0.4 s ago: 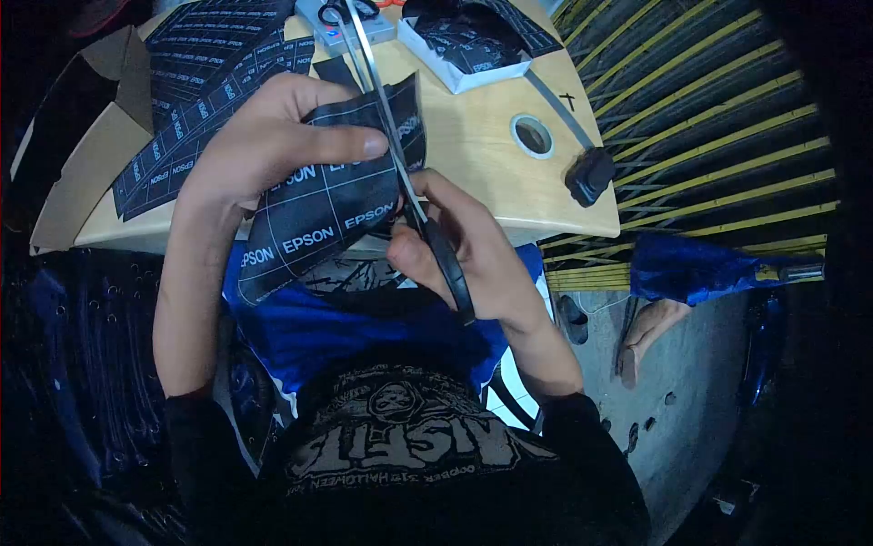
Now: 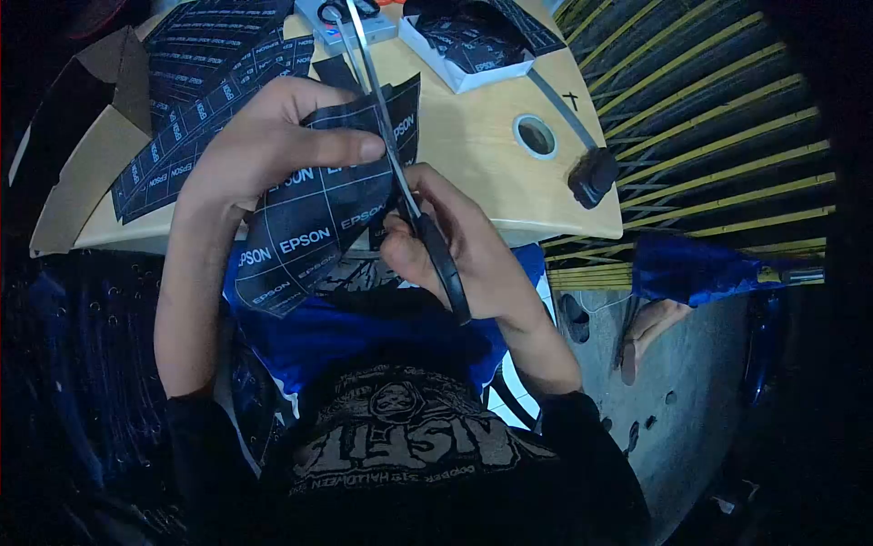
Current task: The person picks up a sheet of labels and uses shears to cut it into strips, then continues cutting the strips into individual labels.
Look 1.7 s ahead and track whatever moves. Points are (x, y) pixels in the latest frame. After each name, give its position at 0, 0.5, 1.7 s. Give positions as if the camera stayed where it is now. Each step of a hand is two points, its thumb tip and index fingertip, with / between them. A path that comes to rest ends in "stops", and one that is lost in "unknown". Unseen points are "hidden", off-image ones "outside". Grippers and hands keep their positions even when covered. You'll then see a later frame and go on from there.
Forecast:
black-handled shears: (409, 202) (394, 159) (349, 54)
black EPSON label sheet: (321, 205) (300, 176) (263, 126)
left hand: (374, 150)/(381, 140) (357, 114)/(367, 109) (323, 43)/(330, 42)
right hand: (375, 253)/(378, 201) (353, 180)/(361, 160) (318, 49)/(331, 74)

